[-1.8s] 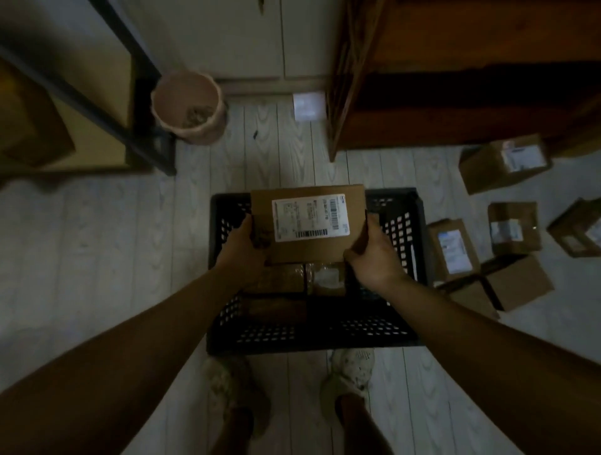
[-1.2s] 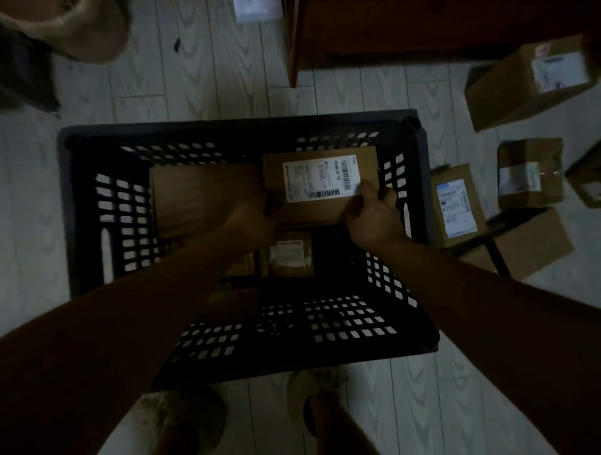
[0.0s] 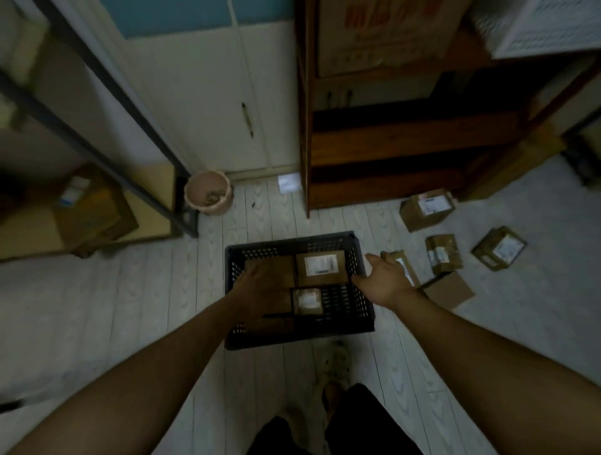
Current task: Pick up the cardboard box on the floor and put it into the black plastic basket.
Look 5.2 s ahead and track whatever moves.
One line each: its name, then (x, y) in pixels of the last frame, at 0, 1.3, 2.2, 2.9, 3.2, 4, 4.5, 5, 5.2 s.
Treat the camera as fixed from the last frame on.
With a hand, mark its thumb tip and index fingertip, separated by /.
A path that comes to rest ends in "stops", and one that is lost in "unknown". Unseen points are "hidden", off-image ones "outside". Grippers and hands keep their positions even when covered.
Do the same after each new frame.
cardboard box wrapped in shiny tape: (418, 310) (418, 310) (418, 310) (418, 310) (418, 312) (406, 314) (447, 304) outside outside
left hand: (279, 294)/(269, 265) outside (568, 260)/(520, 243) (427, 309)/(402, 304) (421, 311)/(391, 305) (406, 320)/(393, 317) (441, 311)/(433, 314) outside/(538, 273) outside
right hand: (349, 274)/(365, 250) outside outside (463, 295)/(461, 278) (451, 295)/(448, 277) (415, 315)/(410, 306) (461, 303)/(453, 280) outside outside

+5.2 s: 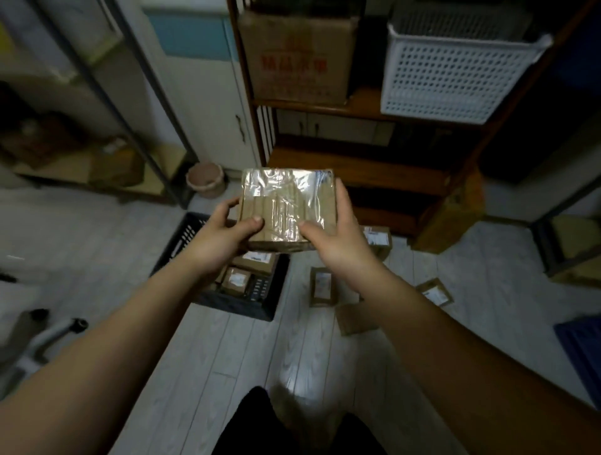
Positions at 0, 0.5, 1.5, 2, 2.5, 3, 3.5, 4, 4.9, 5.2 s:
cardboard box wrapped in shiny tape: (287, 208) (156, 195) (142, 116) (192, 193) (241, 259) (256, 280) (251, 284) stops
left hand: (261, 218)/(250, 197) (132, 214)/(114, 159) (131, 118)/(134, 105) (168, 195)/(179, 182) (210, 262)/(214, 248) (226, 274)/(229, 261) (225, 272)/(230, 259) (243, 268)/(249, 250) (243, 258)/(249, 245) (237, 256)/(241, 244)
right hand: (294, 219)/(333, 174) (171, 209)/(208, 156) (143, 126)/(188, 98) (183, 193)/(214, 175) (232, 262)/(251, 247) (243, 287)/(259, 272) (242, 289)/(260, 276) (252, 269)/(262, 253) (253, 269)/(262, 253) (248, 265)/(261, 252)

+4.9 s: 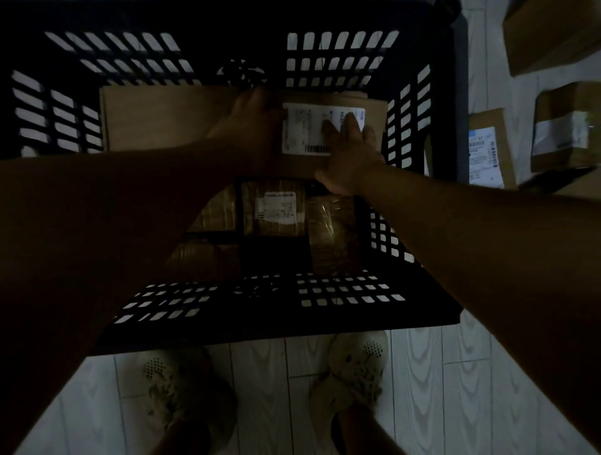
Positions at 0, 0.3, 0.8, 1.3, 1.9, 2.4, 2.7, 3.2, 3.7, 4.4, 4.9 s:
cardboard box with label and blue scribble: (568, 185) (568, 185) (568, 185) (568, 185) (568, 185) (568, 185) (568, 185) (568, 185) (545, 213) outside hidden
left hand: (278, 147)/(280, 100) (278, 156)/(268, 104) unknown
right hand: (318, 173)/(326, 118) (324, 175)/(343, 116) unknown

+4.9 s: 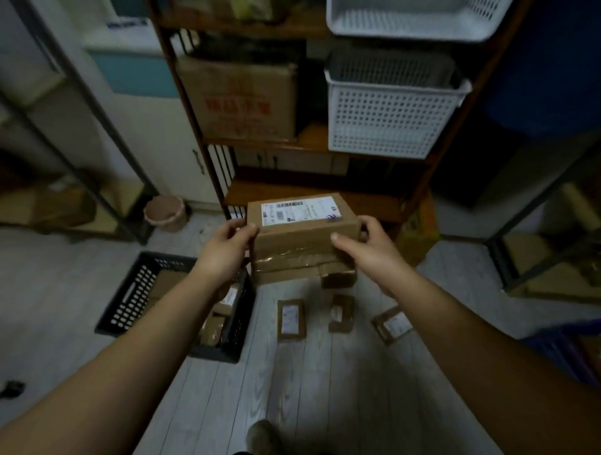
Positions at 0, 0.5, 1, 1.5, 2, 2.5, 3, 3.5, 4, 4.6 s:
cardboard box with label and blue scribble: (302, 236) (211, 184) (47, 211) (24, 185) (77, 161) (131, 207) (202, 273) (230, 294) (222, 288) (223, 289)
left hand: (251, 223)/(253, 221) (136, 200)/(111, 158) outside outside (35, 175)/(15, 140) (83, 193)/(93, 177) (171, 266)/(173, 256) (204, 290)/(207, 280) (182, 276)/(184, 265) (117, 241)/(130, 215)
right hand: (330, 232)/(346, 214) (237, 224)/(297, 143) (51, 215)/(69, 198) (18, 189)/(36, 176) (4, 187)/(76, 138) (85, 225)/(106, 175) (184, 282)/(189, 247) (219, 305)/(219, 275) (207, 287)/(218, 265) (180, 256)/(210, 232)

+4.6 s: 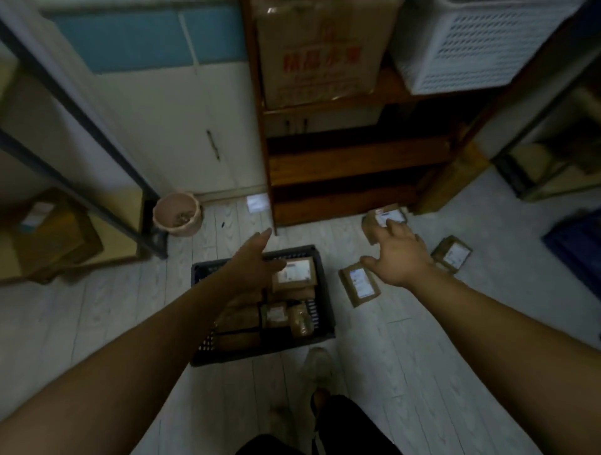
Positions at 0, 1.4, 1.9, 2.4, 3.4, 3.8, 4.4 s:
cardboard box with handwriting and yellow-marked label: (452, 254) (452, 254) (452, 254) (452, 254) (472, 231) (582, 153) outside
left hand: (284, 259)/(268, 226) outside (579, 176)/(544, 172) (506, 225)/(481, 223) (479, 237)/(467, 228) (587, 161)/(565, 138) outside
right hand: (360, 254)/(373, 218) outside outside (541, 212)/(534, 207) (493, 229)/(487, 224) outside outside

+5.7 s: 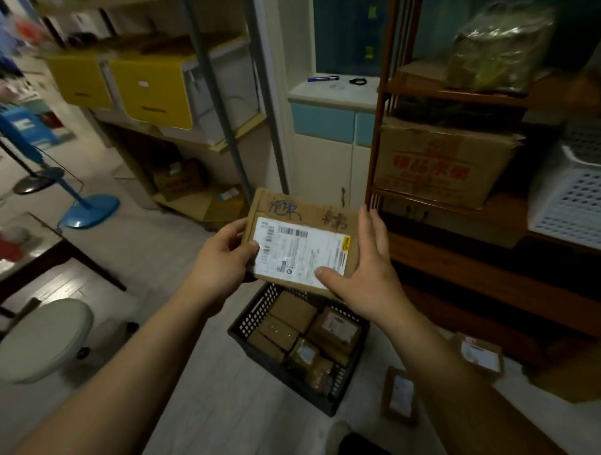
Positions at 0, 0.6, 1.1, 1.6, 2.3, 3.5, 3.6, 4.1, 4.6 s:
cardboard box with handwriting and yellow-marked label: (302, 244) (290, 216) (298, 298) (320, 354) (325, 363) (278, 389) (278, 389) hidden hidden
left hand: (254, 239)/(259, 216) (277, 234)/(276, 200) (284, 303)/(295, 282) (304, 360)/(312, 342) (311, 366)/(316, 349) (354, 369)/(376, 316) (394, 391)/(414, 330) outside outside
right hand: (316, 269)/(366, 201) (304, 240)/(327, 215) (279, 319)/(309, 296) (306, 368)/(325, 350) (315, 381)/(333, 368) outside outside outside outside

